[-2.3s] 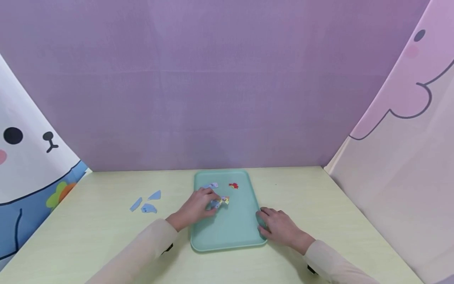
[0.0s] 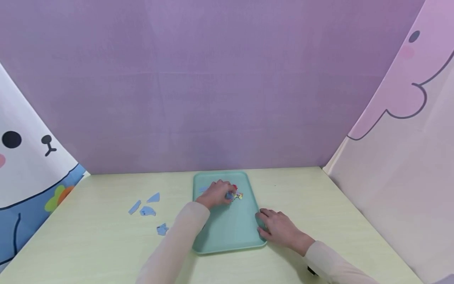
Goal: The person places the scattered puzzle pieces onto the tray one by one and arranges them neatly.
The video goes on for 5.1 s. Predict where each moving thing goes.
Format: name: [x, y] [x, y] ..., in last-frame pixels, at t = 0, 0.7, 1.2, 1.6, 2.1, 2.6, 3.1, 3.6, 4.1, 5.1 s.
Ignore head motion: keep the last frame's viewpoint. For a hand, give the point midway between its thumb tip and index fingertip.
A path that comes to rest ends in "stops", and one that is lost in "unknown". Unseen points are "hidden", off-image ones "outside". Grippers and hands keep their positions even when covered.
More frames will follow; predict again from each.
left hand: [232, 199] [232, 200] [229, 200] [224, 201] [215, 206] [204, 210] [188, 216] [174, 223] [165, 229] [164, 230]

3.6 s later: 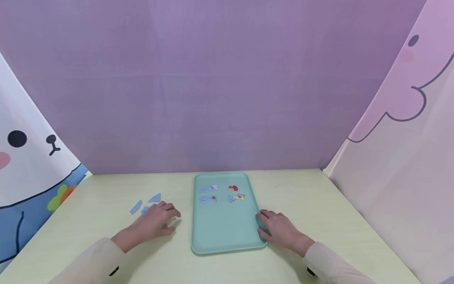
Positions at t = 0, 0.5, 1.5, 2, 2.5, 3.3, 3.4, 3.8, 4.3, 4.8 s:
small jagged blue puzzle piece: [162, 229] [162, 229] [163, 228] [163, 229] [164, 228] [174, 222] [178, 222] [188, 217] [199, 212] [205, 209]
left hand: [175, 223] [166, 228] [165, 230] [165, 230] [166, 230] [177, 223] [179, 223] [191, 219] [201, 213] [207, 210]

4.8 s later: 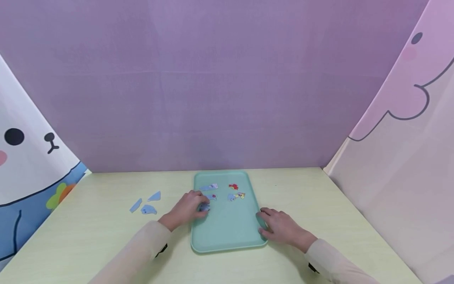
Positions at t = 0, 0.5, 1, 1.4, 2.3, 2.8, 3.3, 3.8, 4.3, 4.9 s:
left hand: [207, 209] [210, 210] [210, 210] [206, 210] [176, 212] [153, 210] [145, 210] stops

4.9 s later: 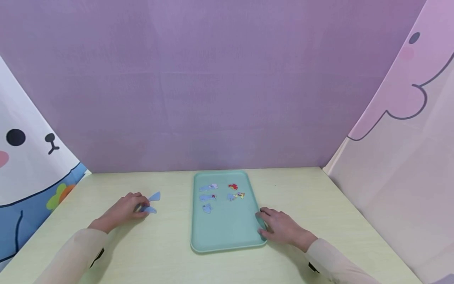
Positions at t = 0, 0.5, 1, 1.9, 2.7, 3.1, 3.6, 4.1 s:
wide curved blue puzzle piece: [149, 210] [149, 210] [155, 209] [182, 209] [207, 210] [219, 209] [230, 205] [236, 205]
left hand: [146, 212] [145, 212] [151, 211] [178, 212] [204, 213] [216, 211] [227, 207] [233, 207]

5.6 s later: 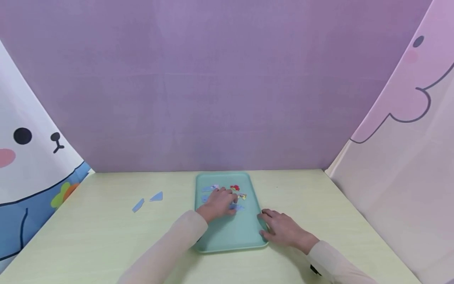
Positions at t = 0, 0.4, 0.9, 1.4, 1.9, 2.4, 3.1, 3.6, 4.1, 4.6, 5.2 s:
left hand: [234, 209] [225, 209] [210, 210] [191, 205] [170, 199] [159, 196] [157, 197] [158, 196] stops

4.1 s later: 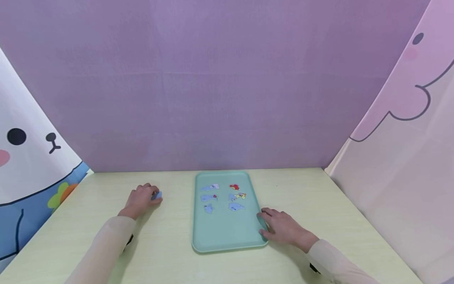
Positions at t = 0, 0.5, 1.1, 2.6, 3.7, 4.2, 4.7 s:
triangular blue puzzle piece: [157, 196] [158, 195] [159, 196] [182, 207] [203, 217] [209, 220] [211, 221]
left hand: [158, 196] [158, 196] [159, 196] [182, 207] [204, 219] [210, 223] [212, 224]

